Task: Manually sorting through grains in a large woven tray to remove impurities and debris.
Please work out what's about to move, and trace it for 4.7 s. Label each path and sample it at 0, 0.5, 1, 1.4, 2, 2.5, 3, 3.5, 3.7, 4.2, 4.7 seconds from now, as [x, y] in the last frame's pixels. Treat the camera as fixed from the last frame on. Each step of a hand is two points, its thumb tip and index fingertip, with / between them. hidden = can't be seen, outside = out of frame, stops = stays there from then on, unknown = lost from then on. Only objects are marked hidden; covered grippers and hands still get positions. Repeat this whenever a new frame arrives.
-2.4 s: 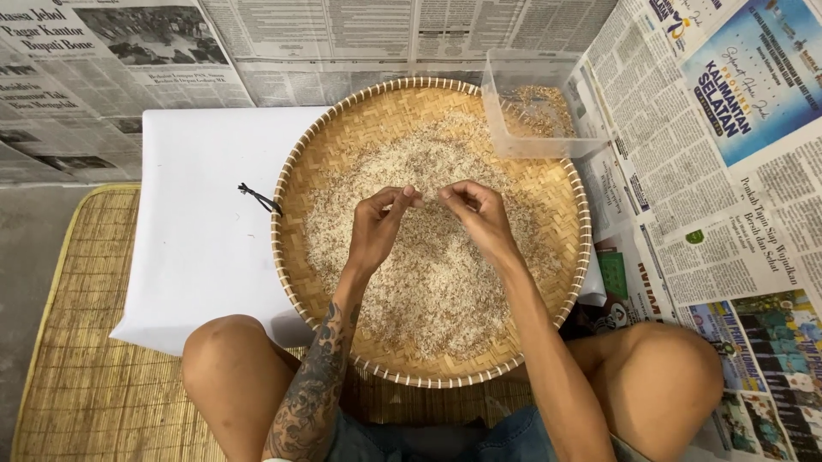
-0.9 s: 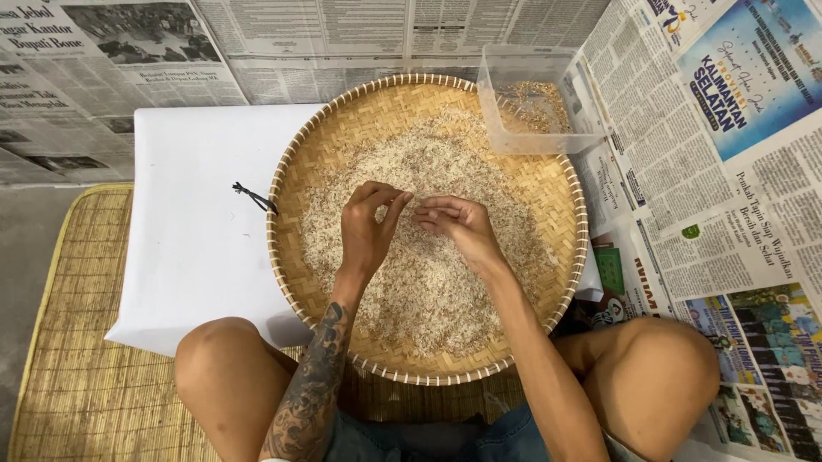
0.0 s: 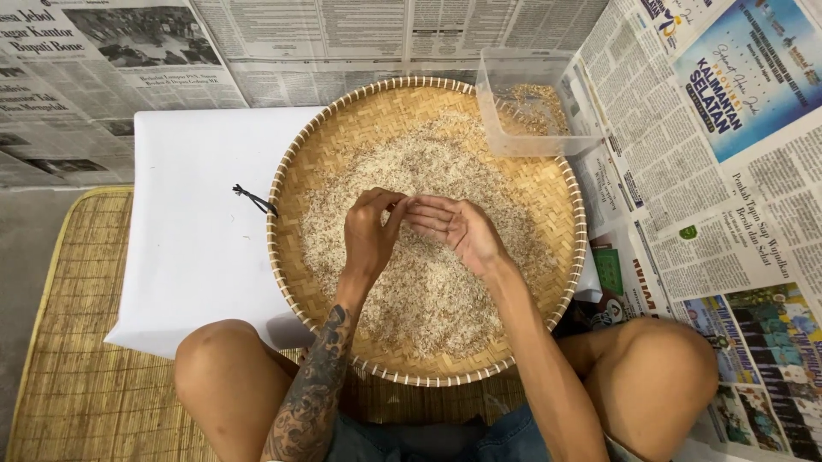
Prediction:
left hand: [406, 203]/[407, 202] [433, 212]/[436, 210] [444, 218]/[442, 206] [466, 231]/[466, 228] [399, 180]/[392, 162] [441, 215]/[414, 179] [383, 187]/[384, 186] [410, 180]/[395, 164] [453, 210]/[451, 196] [311, 183]/[288, 160] [325, 212]/[306, 191]
right hand: [448, 202]/[415, 196] [452, 198]/[438, 203] [505, 143]/[481, 140] [482, 174]/[457, 170] [484, 157]/[477, 178] [484, 128]/[477, 135] [399, 167]/[395, 151] [453, 166]/[442, 166] [436, 167]/[427, 167] [290, 306]/[284, 240] [379, 210]/[378, 198]

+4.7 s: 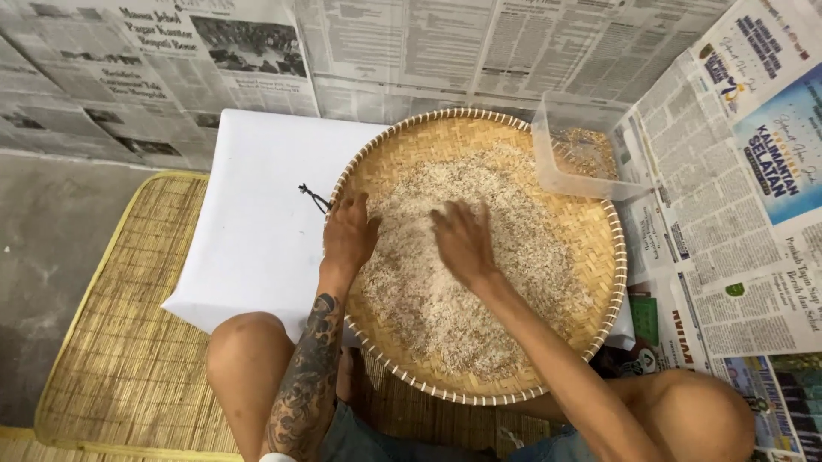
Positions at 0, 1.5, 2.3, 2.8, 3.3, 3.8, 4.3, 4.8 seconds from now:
pile of rice grains: [467, 259] [465, 259] [473, 259] [474, 257] [480, 256] [484, 251] [476, 254] [489, 249]
left hand: [379, 221]/[365, 199] [493, 258]/[493, 243] [382, 227]/[379, 214] [515, 324]/[523, 278] [485, 260]/[503, 222] [438, 232]/[436, 209] [477, 269]/[471, 238] [435, 226]/[427, 207]
right hand: [432, 227]/[432, 216] [505, 225]/[497, 227] [447, 241]/[436, 232] [551, 266]/[556, 245] [485, 331]/[514, 281] [519, 237]/[522, 202] [534, 251]/[544, 230] [464, 248]/[463, 217]

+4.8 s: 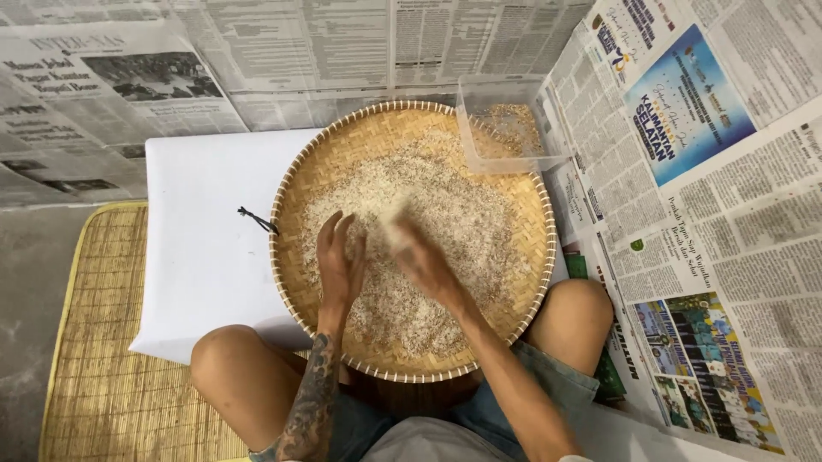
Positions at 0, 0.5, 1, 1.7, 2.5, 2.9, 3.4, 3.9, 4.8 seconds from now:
left hand: [365, 231]/[355, 214] [378, 234]/[360, 218] [370, 241]/[365, 242] [367, 240]/[363, 248] [422, 234]/[429, 225] [428, 253]/[430, 250] [446, 257]/[445, 247] [436, 240]/[431, 248] [382, 238]/[380, 220]
right hand: [392, 250]/[387, 219] [457, 229]/[450, 221] [438, 215]/[440, 216] [419, 208]/[423, 208] [452, 227]/[429, 233] [473, 217]/[427, 221] [489, 218]/[433, 219] [480, 228]/[425, 227] [482, 213]/[476, 236]

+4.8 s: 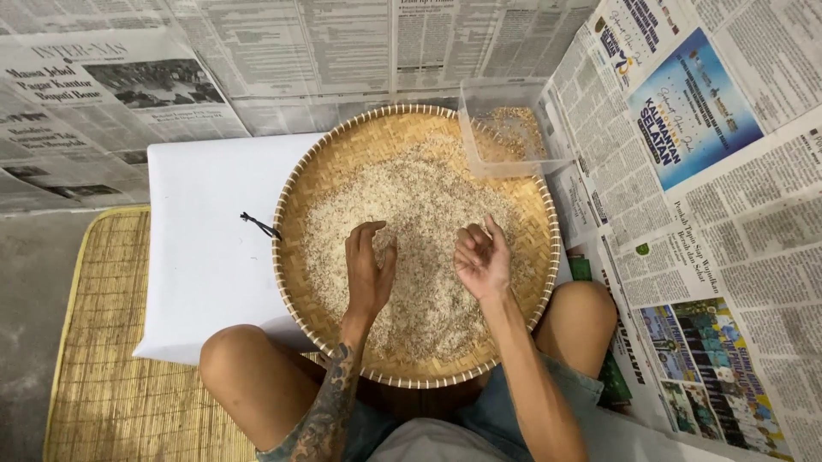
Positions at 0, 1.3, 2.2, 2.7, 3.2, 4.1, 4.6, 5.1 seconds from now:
left hand: [390, 244]/[388, 226] [481, 263]/[483, 230] [404, 202]/[392, 182] [360, 203]/[374, 191] [364, 239]/[366, 226] [399, 198]/[395, 198] [416, 229]/[414, 229] [411, 246]/[417, 236]
right hand: [490, 218]/[484, 241] [497, 229]/[494, 223] [449, 260]/[441, 243] [375, 321]/[371, 295] [436, 218]/[432, 216] [458, 219]/[453, 217] [452, 230]/[440, 236] [476, 225]/[428, 231]

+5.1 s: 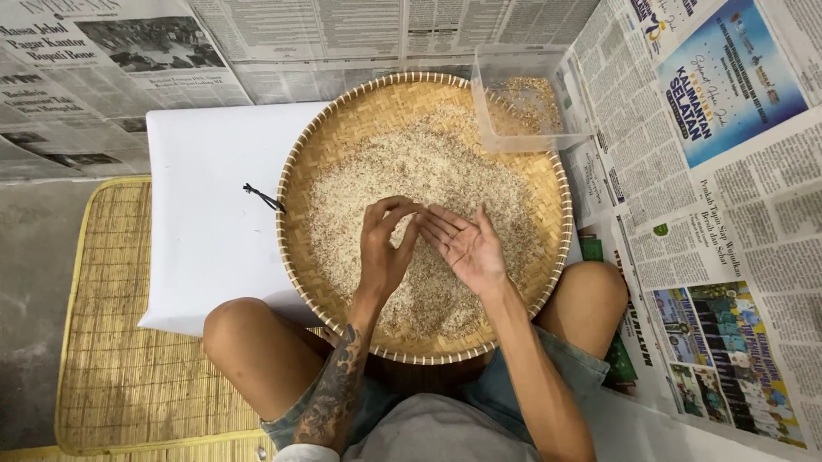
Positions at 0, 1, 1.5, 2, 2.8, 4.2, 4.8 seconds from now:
left hand: [415, 220]/[422, 210] [422, 229]/[425, 234] [380, 231]/[384, 225] [387, 230]/[387, 228] [384, 226]/[381, 224] [452, 230]/[453, 226] [395, 227]/[384, 208]
right hand: [484, 200]/[433, 205] [431, 237]/[427, 225] [456, 230]/[455, 228] [422, 213]/[421, 207] [461, 197]/[458, 190] [473, 218]/[460, 215] [492, 174]/[477, 169]

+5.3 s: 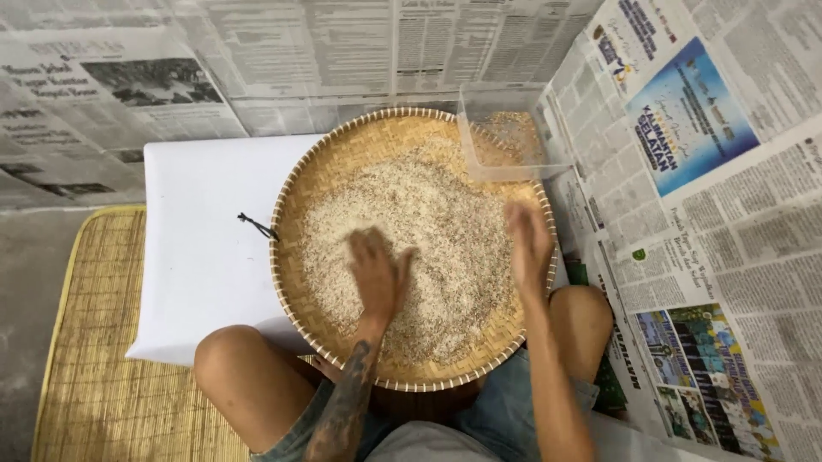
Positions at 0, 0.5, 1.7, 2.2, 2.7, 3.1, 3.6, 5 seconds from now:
left hand: [416, 247]/[377, 227] [431, 259]/[433, 245] [379, 188]/[371, 173] [355, 163]/[374, 167] [364, 181]/[393, 203] [376, 201]/[400, 209] [360, 229]/[395, 232] [367, 267]/[359, 251]
right hand: [518, 211]/[510, 205] [428, 188]/[433, 175] [415, 175]/[418, 159] [415, 163]/[407, 174] [417, 178]/[400, 190] [418, 199]/[406, 209] [447, 226]/[428, 230] [459, 249]/[462, 232]

